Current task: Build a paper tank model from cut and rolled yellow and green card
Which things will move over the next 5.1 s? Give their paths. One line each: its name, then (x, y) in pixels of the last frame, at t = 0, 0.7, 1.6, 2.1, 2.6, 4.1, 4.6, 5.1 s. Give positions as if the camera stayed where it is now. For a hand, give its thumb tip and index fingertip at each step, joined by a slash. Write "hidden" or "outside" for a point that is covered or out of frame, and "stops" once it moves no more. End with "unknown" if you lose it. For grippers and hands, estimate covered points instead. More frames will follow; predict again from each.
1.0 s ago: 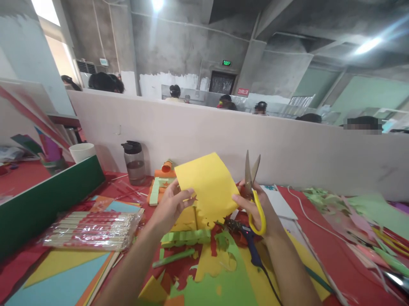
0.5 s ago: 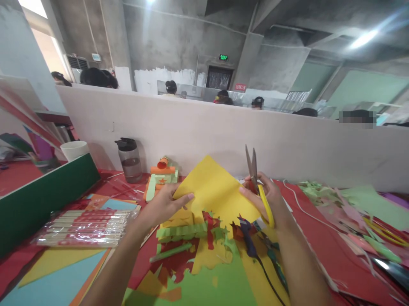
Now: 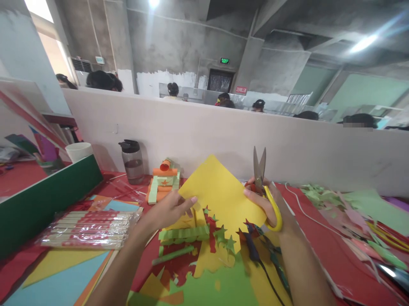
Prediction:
yellow-handled scissors: (261, 189) hidden (208, 208) (206, 205) (206, 204) (206, 206) (207, 206) (210, 200)
yellow card sheet with star cutouts: (217, 194) (184, 164) (183, 170) (182, 170) (181, 169) (177, 179) (177, 176) (179, 171)
left hand: (198, 201)/(196, 206) (185, 179)/(184, 190) (192, 181)/(191, 191) (190, 180)/(190, 189) (189, 178)/(190, 188) (188, 184)/(182, 179) (187, 182)/(183, 177) (191, 183)/(188, 175)

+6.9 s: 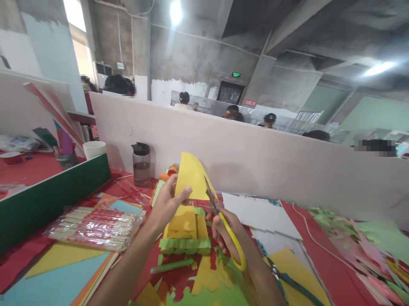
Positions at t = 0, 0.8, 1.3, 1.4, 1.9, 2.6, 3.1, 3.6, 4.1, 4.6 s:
yellow-handled scissors: (217, 212) (212, 218) (212, 217) (212, 216) (212, 217) (213, 217) (212, 218) (211, 219) (212, 218) (222, 224)
yellow card sheet with star cutouts: (193, 178) (190, 175) (191, 176) (194, 177) (196, 177) (199, 176) (208, 180) (208, 180) (208, 179) (192, 174)
left hand: (194, 186)/(190, 181) (194, 187)/(180, 168) (194, 187)/(193, 182) (195, 187)/(194, 181) (198, 188)/(196, 182) (196, 186)/(193, 179) (196, 188)/(198, 179) (196, 189)/(198, 181) (195, 189)/(196, 182) (193, 187)/(193, 191)
right hand: (209, 214)/(207, 220) (205, 217)/(200, 222) (210, 218)/(200, 220) (209, 218)/(200, 221) (208, 216)/(201, 222) (207, 219)/(202, 223) (206, 219)/(202, 224) (203, 223)/(200, 222) (204, 223)/(202, 223) (220, 227)/(213, 232)

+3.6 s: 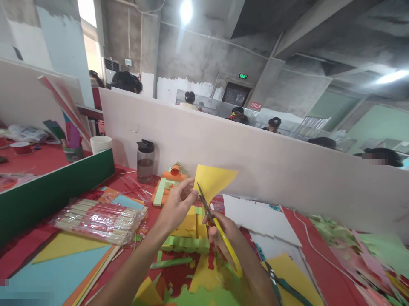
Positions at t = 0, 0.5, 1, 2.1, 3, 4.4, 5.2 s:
yellow-handled scissors: (213, 220) (214, 219) (223, 226) (221, 225) (211, 220) (211, 217) (214, 216)
yellow card sheet with star cutouts: (212, 181) (211, 180) (196, 174) (216, 196) (219, 190) (218, 187) (216, 185)
left hand: (199, 189)/(201, 181) (198, 189)/(199, 182) (196, 187)/(196, 191) (200, 190)/(197, 194) (199, 185)/(194, 193) (199, 186)/(195, 194) (203, 192)/(204, 193)
right hand: (204, 223)/(201, 222) (206, 223)/(203, 223) (223, 228)/(214, 233) (217, 227)/(210, 232) (210, 218)/(198, 220) (202, 220)/(201, 218) (209, 218)/(207, 218)

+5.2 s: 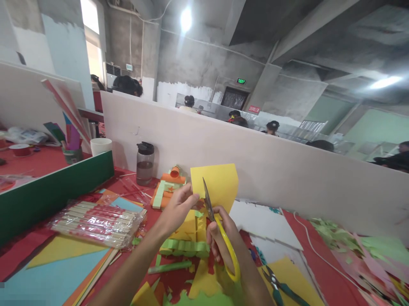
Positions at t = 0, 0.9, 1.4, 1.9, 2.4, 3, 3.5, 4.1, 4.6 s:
yellow-handled scissors: (214, 218) (215, 222) (215, 223) (215, 222) (214, 221) (216, 220) (234, 214) (223, 216) (227, 213)
yellow card sheet with star cutouts: (216, 186) (222, 195) (218, 200) (217, 203) (217, 204) (222, 225) (227, 247) stops
small yellow card piece: hidden hidden hidden hidden hidden (200, 201) (198, 215) (210, 215) (211, 214)
left hand: (203, 193)/(204, 195) (197, 187)/(194, 197) (197, 189)/(194, 199) (200, 192)/(197, 202) (200, 193)/(196, 203) (207, 199)/(205, 209) (210, 216)/(206, 220) (214, 211)/(209, 210) (213, 210)/(207, 212)
right hand: (209, 219)/(207, 220) (204, 224)/(206, 222) (204, 226)/(204, 227) (207, 225)/(204, 226) (206, 225)/(206, 227) (209, 224)/(207, 223) (231, 213)/(222, 214) (210, 220)/(213, 207) (214, 216)/(215, 206)

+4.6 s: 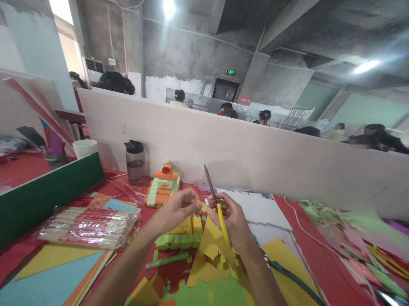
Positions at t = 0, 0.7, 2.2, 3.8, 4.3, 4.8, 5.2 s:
yellow-handled scissors: (217, 204) (219, 203) (208, 212) stops
small yellow card piece: (203, 207) (202, 206) (187, 188) (188, 192) stops
left hand: (204, 202)/(199, 205) (207, 206)/(203, 215) (193, 190)/(193, 204) (191, 193)/(190, 208) stops
right hand: (205, 208)/(206, 199) (206, 208)/(208, 197) (197, 217)/(196, 213) (204, 222)/(200, 221) (206, 221)/(200, 220) (203, 219)/(199, 219) (201, 217)/(198, 219)

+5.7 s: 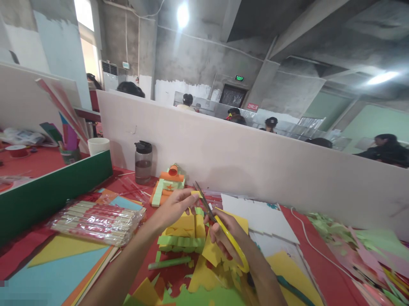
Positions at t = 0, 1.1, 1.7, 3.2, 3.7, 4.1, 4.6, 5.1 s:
yellow-handled scissors: (215, 218) (212, 215) (214, 214) (221, 207) (210, 214) stops
small yellow card piece: (196, 194) (200, 196) (199, 197) (203, 205) (193, 188) (196, 191) stops
left hand: (201, 193)/(199, 207) (202, 195)/(201, 210) (202, 197)/(198, 213) (208, 205)/(203, 217) (196, 190)/(196, 201) (200, 191)/(198, 204) stops
right hand: (211, 219)/(204, 221) (210, 215)/(202, 218) (207, 215)/(203, 216) (208, 211)/(209, 205) (208, 217)/(199, 216) (202, 219)/(197, 214) (201, 218)/(197, 214) (205, 214)/(199, 219)

